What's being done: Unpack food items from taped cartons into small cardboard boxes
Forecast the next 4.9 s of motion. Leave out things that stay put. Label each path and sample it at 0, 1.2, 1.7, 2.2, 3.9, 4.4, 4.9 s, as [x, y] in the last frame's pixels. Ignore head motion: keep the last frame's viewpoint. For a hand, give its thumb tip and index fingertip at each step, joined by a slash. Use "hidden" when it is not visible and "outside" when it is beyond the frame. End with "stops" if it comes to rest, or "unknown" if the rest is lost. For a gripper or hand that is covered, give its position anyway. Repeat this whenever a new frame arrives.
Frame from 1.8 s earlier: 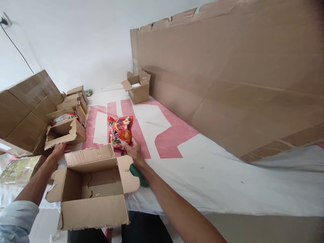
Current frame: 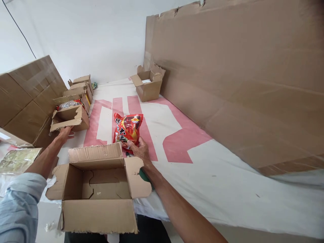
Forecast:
red snack bag: [128, 130] [118, 130] [116, 140] hidden hidden hidden [75, 128]
left hand: [75, 125]/[73, 127] [93, 132]/[92, 120] [105, 133]/[109, 133] unknown
right hand: [126, 140]/[129, 139] [121, 145]/[121, 141] [117, 149]/[116, 140] [119, 146]/[120, 139] stops

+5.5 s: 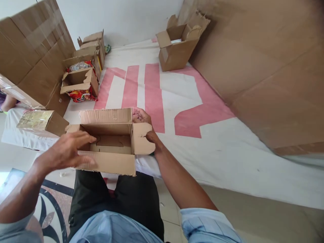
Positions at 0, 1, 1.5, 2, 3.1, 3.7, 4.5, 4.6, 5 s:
empty open cardboard box with tabbed flaps: [107, 140] [102, 126] [119, 118] [105, 102] [75, 97] [73, 98] [75, 103] stops
small carton sealed with yellowish tape: [42, 124] [42, 124] [42, 124] [42, 124] [42, 124] [42, 124] [44, 126] [44, 126] [63, 138]
left hand: [95, 155]/[94, 143] [89, 142]/[89, 140] [136, 147]/[137, 153] [93, 117]/[100, 118] [65, 109]/[66, 104] [68, 117]/[67, 100] [32, 119]/[23, 124] [33, 118]/[27, 125] [51, 133]/[45, 133]
right hand: [129, 115]/[130, 110] [127, 113]/[127, 108] [127, 135]/[122, 128] [128, 113]/[129, 114] [129, 115]/[129, 115] [129, 114]/[129, 115] [130, 117]/[131, 117] stops

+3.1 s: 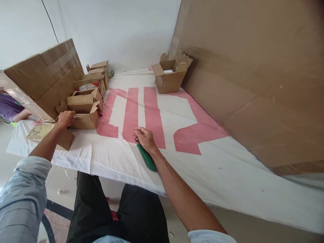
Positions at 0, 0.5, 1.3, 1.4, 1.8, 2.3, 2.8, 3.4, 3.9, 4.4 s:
small carton sealed with yellowish tape: [48, 134] [48, 134] [53, 137] [54, 137] [70, 149] [86, 160] [84, 172] [90, 174] stops
left hand: [74, 122]/[74, 118] [75, 130]/[77, 114] [44, 130]/[35, 134] [45, 129]/[38, 135] [60, 144]/[54, 143] [69, 157]/[70, 147] [71, 164]/[75, 153] [82, 165]/[83, 157] [83, 166]/[84, 158] [83, 167]/[84, 160]
right hand: [133, 130]/[133, 130] [133, 130]/[133, 130] [134, 132]/[135, 132] [134, 133]/[135, 132] [135, 134]/[136, 133] [130, 146]/[131, 142] [116, 161]/[119, 143] [120, 161]/[125, 145] stops

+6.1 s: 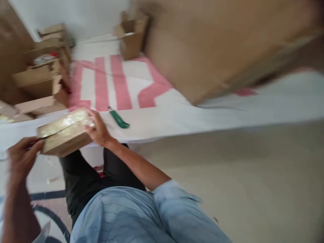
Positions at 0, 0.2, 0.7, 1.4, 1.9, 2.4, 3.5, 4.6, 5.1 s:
small carton sealed with yellowish tape: [66, 132] [75, 126] [84, 133] [67, 136] [66, 140] [68, 140] [68, 134] stops
green utility knife: [118, 118] [118, 118] [118, 118] [118, 118] [118, 118] [118, 118] [115, 118] [62, 122] [69, 115]
right hand: [77, 126]/[82, 111] [72, 124]/[76, 106] [75, 120]/[80, 110] [83, 129]/[84, 114] [84, 132]/[85, 117] [85, 130]/[86, 117] [120, 122]/[119, 121] [66, 122]/[76, 124] [72, 115]/[84, 109]

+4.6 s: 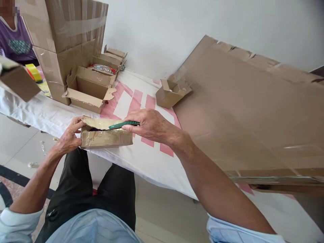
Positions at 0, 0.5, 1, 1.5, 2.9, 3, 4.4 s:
small carton sealed with yellowish tape: [106, 133] [112, 131] [116, 128] [118, 131] [121, 134] [123, 134] [117, 138]
green utility knife: [124, 124] [127, 120] [152, 131] [155, 147] stops
purple tissue pack: hidden hidden [103, 124] [102, 124] [106, 129] [106, 129] [106, 135]
left hand: [89, 138]/[92, 130] [89, 135]/[91, 126] [90, 133]/[90, 116] [90, 130]/[89, 113] [96, 127]/[94, 112] [96, 126]/[94, 111] [103, 150]/[95, 127]
right hand: [122, 125]/[125, 130] [123, 121]/[137, 123] [152, 132]/[147, 131] [134, 131]/[133, 121] [129, 124]/[124, 117] [136, 122]/[131, 115] [117, 134]/[117, 138]

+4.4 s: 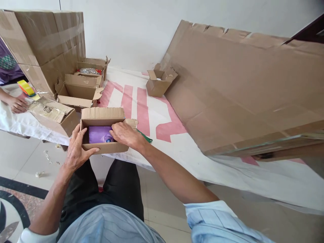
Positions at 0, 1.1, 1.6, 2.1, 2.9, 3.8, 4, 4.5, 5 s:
small carton sealed with yellowish tape: [103, 133] [99, 135] [100, 134] [105, 123] [115, 111] [125, 131] stops
purple tissue pack: [100, 134] [98, 138] [97, 137] [103, 129] [115, 113] [102, 118] [95, 100] [99, 99] [100, 100]
left hand: [99, 148]/[88, 129] [101, 151]/[88, 129] [98, 151]/[85, 128] [96, 139]/[85, 119] [100, 129]/[101, 124] [104, 116]/[98, 105] [93, 101]/[90, 99] [92, 106]/[93, 101] [98, 109]/[96, 102]
right hand: [111, 131]/[112, 135] [98, 133]/[103, 134] [96, 133]/[102, 135] unknown

